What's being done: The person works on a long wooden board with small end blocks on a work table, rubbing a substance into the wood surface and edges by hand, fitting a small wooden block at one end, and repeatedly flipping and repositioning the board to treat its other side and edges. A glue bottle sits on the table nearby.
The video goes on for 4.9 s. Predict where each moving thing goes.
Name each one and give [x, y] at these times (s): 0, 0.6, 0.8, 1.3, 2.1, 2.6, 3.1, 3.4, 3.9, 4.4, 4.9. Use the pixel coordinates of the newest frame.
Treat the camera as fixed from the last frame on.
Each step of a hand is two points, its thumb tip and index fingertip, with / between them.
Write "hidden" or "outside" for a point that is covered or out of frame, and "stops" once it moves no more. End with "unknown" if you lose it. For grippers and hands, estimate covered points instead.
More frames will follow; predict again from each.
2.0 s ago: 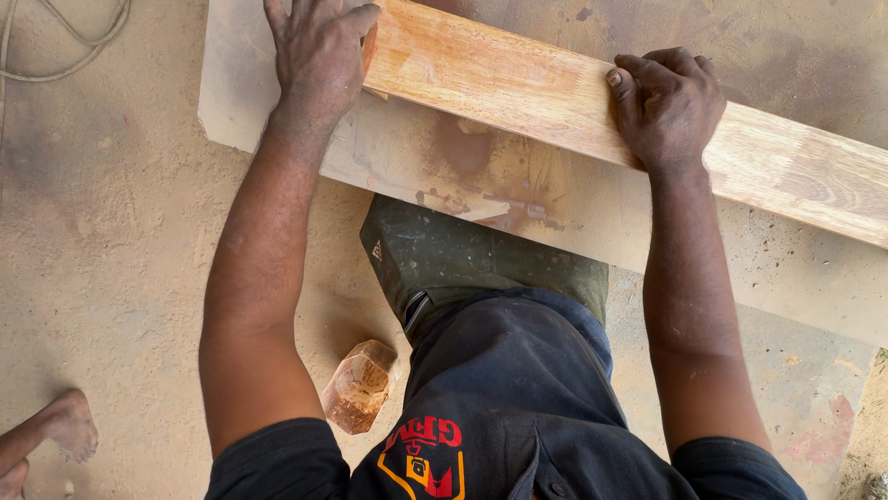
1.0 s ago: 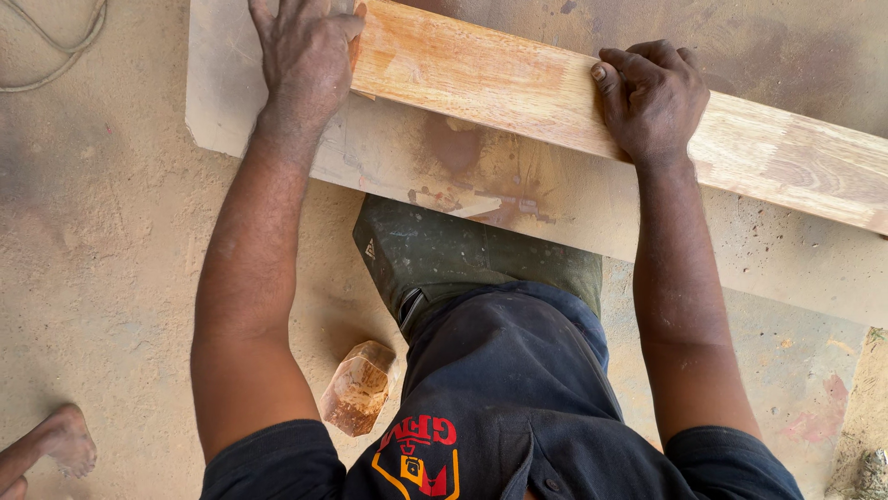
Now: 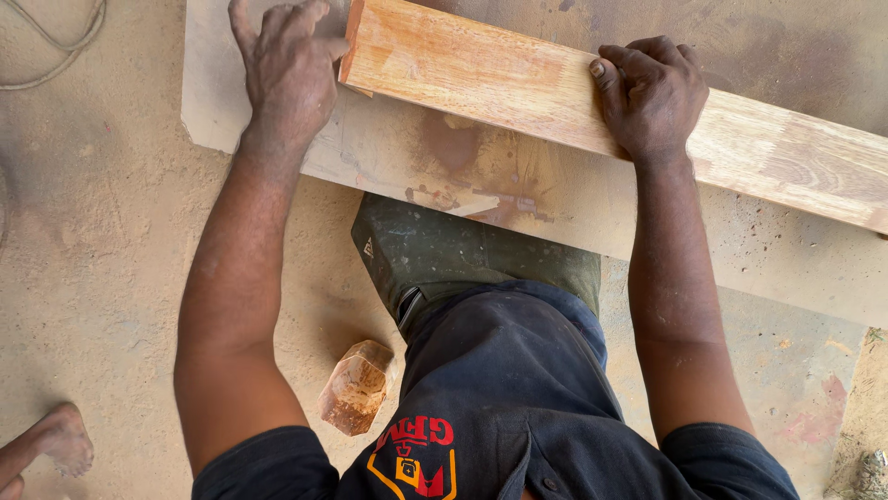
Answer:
long wooden board with end blocks: [610, 106] [611, 109] [613, 110] [626, 154] [790, 136] outside [634, 132] [631, 122] [601, 117] stops
left hand: [324, 57]/[336, 59] [311, 86]/[330, 74] [332, 69]/[348, 64] [334, 188]/[345, 167] [413, 236]/[400, 212] [437, 224]/[422, 195] [415, 214]/[401, 188] [382, 192]/[369, 164] [292, 93]/[310, 72] [289, 95]/[308, 78] [283, 102]/[303, 80]
right hand: [602, 68]/[610, 56] [600, 70]/[611, 60] [602, 71]/[611, 60] [624, 165]/[605, 167] outside outside [645, 141]/[644, 109] [613, 82]/[640, 90] [623, 60]/[638, 84] stops

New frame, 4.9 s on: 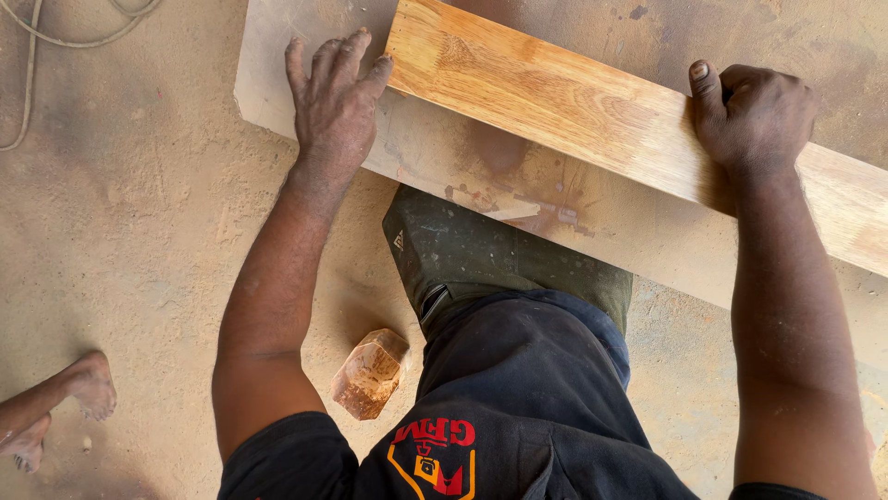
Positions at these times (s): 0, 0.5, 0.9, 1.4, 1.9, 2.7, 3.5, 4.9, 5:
left hand: [353, 89]/[376, 69] [362, 68]/[382, 48] [361, 62]/[383, 53] [370, 40]/[390, 32] [372, 47]/[385, 49] [374, 35]/[390, 31] [370, 43]/[394, 39] [408, 49]/[422, 44] [399, 49]/[414, 47]

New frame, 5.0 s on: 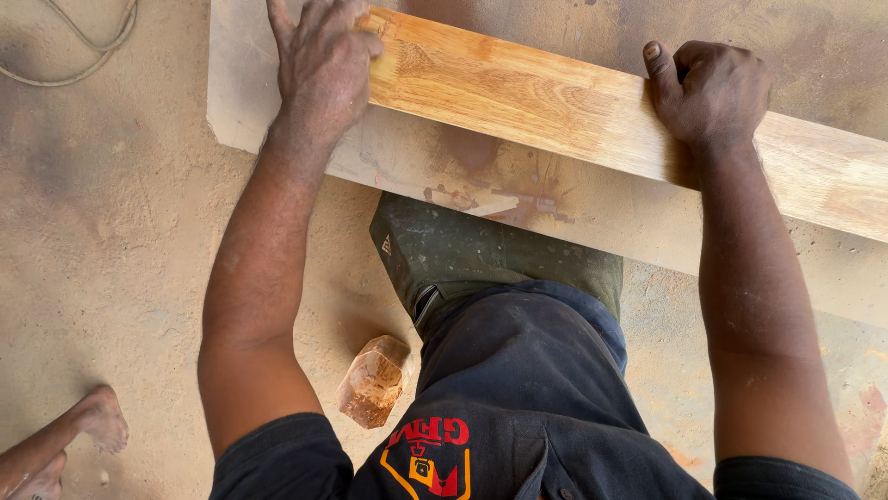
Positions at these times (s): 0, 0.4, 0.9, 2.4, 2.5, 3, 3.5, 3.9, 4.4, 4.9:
long wooden board with end blocks: [633, 125] [632, 126] [634, 122] [644, 32] [644, 29] [643, 31] [642, 30] [643, 27] [645, 28] [672, 45]
left hand: [361, 54]/[375, 50] [346, 80]/[358, 82] [323, 126]/[341, 103] [351, 55]/outside [349, 51]/outside [340, 47]/outside [344, 47]/[361, 12] [342, 48]/[357, 8] [328, 50]/[348, 3] [425, 112]/[425, 72]
right hand: [653, 56]/[673, 74] [654, 59]/[672, 78] [665, 57]/[682, 79] [680, 56]/[662, 16] [678, 54]/[663, 14] [673, 57]/[661, 15] [672, 52]/[661, 12] [673, 51]/[662, 11] [673, 46]/[661, 13] [644, 62]/[648, 18]

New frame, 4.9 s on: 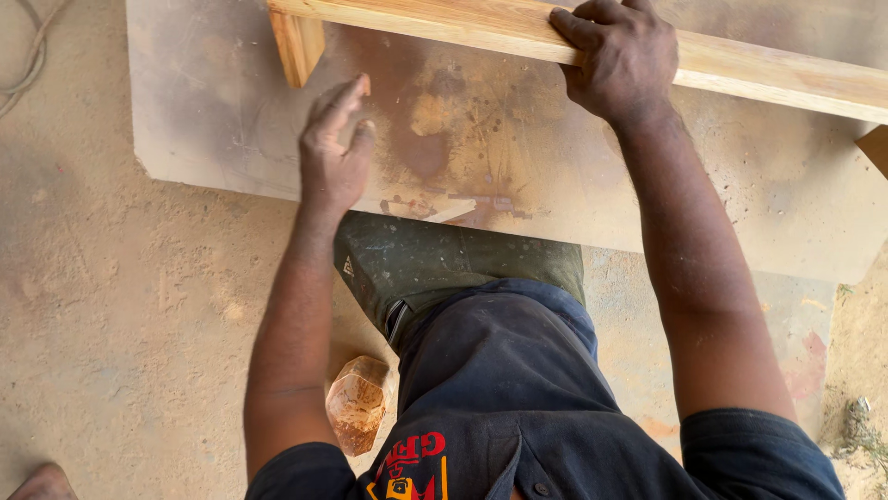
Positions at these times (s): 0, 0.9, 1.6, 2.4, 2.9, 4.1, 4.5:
long wooden board with end blocks: [590, 39] [522, 61] [610, 59] [595, 60] [577, 108] [440, 53] [436, 52]
left hand: [367, 122]/[361, 83] [400, 128]/[398, 97] [441, 129]/[429, 77] [492, 146]/[488, 95] [420, 230]/[397, 189] [438, 227]/[417, 187] [465, 225]/[451, 182]
right hand: [568, 57]/[565, 16] [510, 57]/[503, 31] [545, 58]/[531, 27] [536, 72]/[525, 32] [583, 124]/[552, 87] [676, 151]/[728, 106] [682, 151]/[705, 163]

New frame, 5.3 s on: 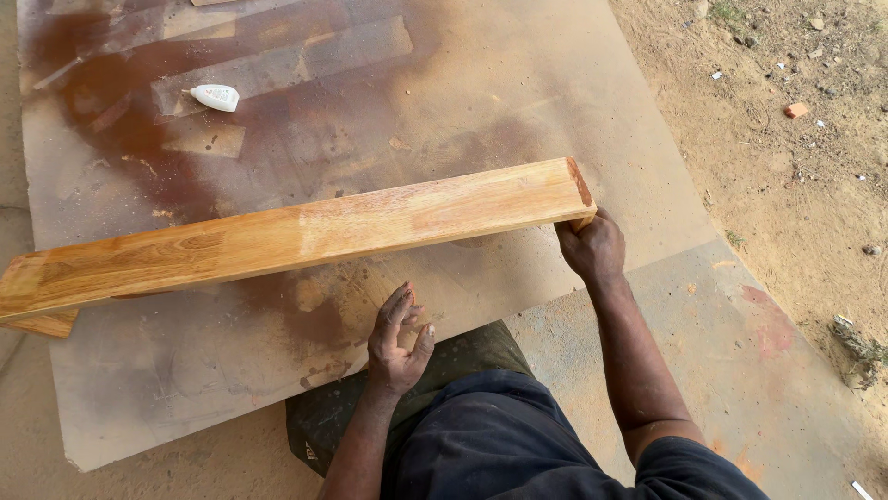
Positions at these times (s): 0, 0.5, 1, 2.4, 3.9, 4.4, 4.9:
long wooden board with end blocks: [319, 231] [324, 218] [332, 224] [331, 226] [326, 222] [321, 215] [317, 213]
left hand: [430, 324]/[411, 291] [482, 260]/[496, 236] [518, 218]/[541, 210] [513, 217]/[514, 218] [500, 212]/[499, 218] [343, 230]/[354, 221] [302, 232]/[323, 216]
right hand: [559, 216]/[571, 226] [541, 235]/[548, 233] [526, 247]/[542, 230] [522, 250]/[539, 233] [532, 243]/[545, 229] [547, 233]/[551, 230] [554, 227]/[559, 231]

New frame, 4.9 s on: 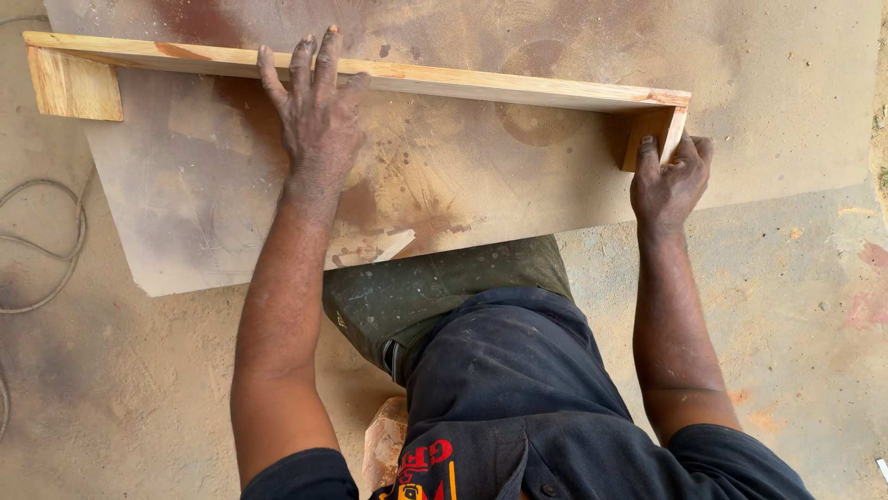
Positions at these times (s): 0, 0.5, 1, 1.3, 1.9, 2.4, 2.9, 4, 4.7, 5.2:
long wooden board with end blocks: [361, 76] [394, 62] [390, 47] [389, 45] [370, 94] [384, 90] [423, 136] [432, 95] stops
left hand: [344, 99]/[369, 82] [358, 151]/[364, 129] [401, 228]/[387, 209] [386, 249]/[374, 233] [395, 242]/[383, 225] [389, 243]/[375, 226] [391, 238]/[376, 221] [331, 175]/[343, 153] [326, 163]/[332, 129] [323, 157]/[332, 132]
right hand: [651, 138]/[655, 143] [663, 121]/[681, 128] [522, 83]/[540, 32] [533, 55]/[519, 24] [510, 105]/[516, 53] [483, 79]/[502, 35] [510, 122]/[541, 100] [493, 64]/[530, 39] [495, 66]/[521, 35] [489, 64]/[517, 40]

